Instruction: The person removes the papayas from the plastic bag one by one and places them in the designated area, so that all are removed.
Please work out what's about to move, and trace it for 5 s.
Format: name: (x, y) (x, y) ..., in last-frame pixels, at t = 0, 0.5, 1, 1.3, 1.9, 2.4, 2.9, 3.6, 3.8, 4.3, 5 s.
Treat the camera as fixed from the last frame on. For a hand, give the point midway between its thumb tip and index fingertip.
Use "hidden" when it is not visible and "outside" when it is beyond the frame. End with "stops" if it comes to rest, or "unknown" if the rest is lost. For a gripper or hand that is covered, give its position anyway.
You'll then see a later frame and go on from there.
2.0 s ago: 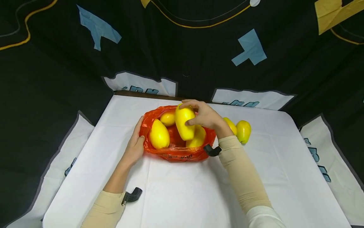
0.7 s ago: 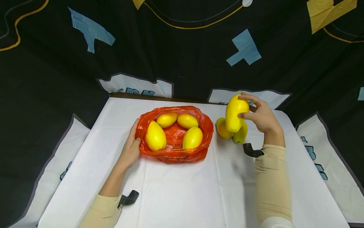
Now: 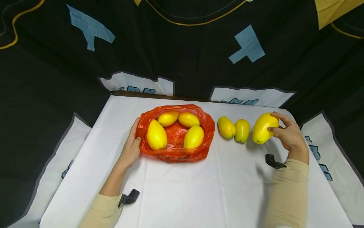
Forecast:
oblong yellow papaya: (265, 128) (263, 137) (261, 139) (262, 139) (257, 136) stops
right hand: (262, 121) (260, 129) (258, 130) (258, 129) (265, 121) (267, 106) (255, 95) (236, 88) (231, 86) (216, 86) (190, 89)

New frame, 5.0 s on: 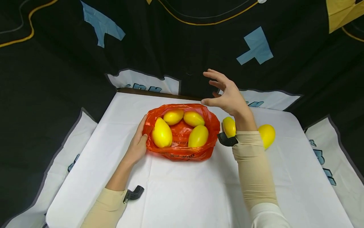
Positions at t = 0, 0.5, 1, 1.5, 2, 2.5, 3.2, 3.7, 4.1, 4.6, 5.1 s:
large plump yellow papaya: (162, 134) (162, 134) (162, 134) (162, 134) (162, 134) (163, 136) (162, 136) (165, 132) (168, 128) (177, 118) (195, 107)
right hand: (199, 89) (183, 97) (172, 107) (163, 115) (157, 125) (153, 130) (153, 132) (156, 129) (160, 126) (171, 117) (189, 105)

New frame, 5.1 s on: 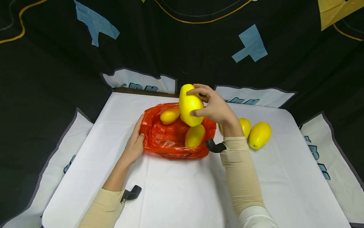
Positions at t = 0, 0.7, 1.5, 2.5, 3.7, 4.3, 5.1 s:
large plump yellow papaya: (191, 105) (213, 103) (236, 107) (264, 116) (281, 141) (277, 150) (277, 149)
right hand: (185, 104) (209, 102) (232, 104) (259, 113) (276, 137) (271, 144) (269, 141)

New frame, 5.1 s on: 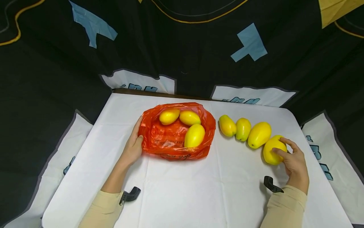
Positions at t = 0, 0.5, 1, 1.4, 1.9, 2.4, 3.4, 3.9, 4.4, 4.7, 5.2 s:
right hand: (270, 141) (275, 135) (278, 121) (273, 109) (253, 95) (226, 91) (190, 98) (180, 102) (174, 107) (169, 110) (164, 115)

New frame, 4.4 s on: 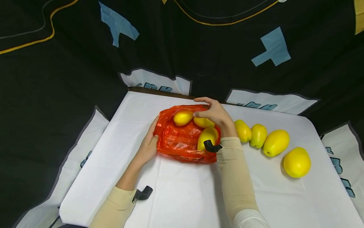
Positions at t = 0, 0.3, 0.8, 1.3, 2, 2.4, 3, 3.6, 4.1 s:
small orange-yellow papaya: (183, 118) (183, 118) (183, 118) (183, 118) (185, 124) (185, 125) (186, 124) (191, 113) (209, 103)
right hand: (190, 108) (185, 111) (179, 116) (177, 115) (175, 121) (175, 122) (177, 122) (183, 113) (202, 104)

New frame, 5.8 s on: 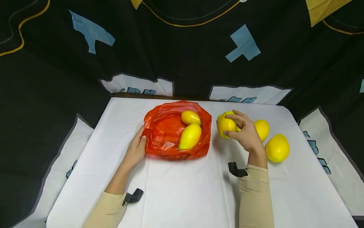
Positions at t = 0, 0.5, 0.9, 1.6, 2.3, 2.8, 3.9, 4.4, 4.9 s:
small orange-yellow papaya: (227, 126) (229, 139) (226, 144) (224, 146) (214, 143) stops
yellow papaya with green tip: (190, 137) (190, 137) (190, 137) (190, 137) (190, 137) (190, 137) (190, 137) (188, 136) (179, 137)
right hand: (221, 125) (221, 137) (218, 143) (216, 145) (231, 125) (228, 106) (185, 114) (177, 128) (171, 133)

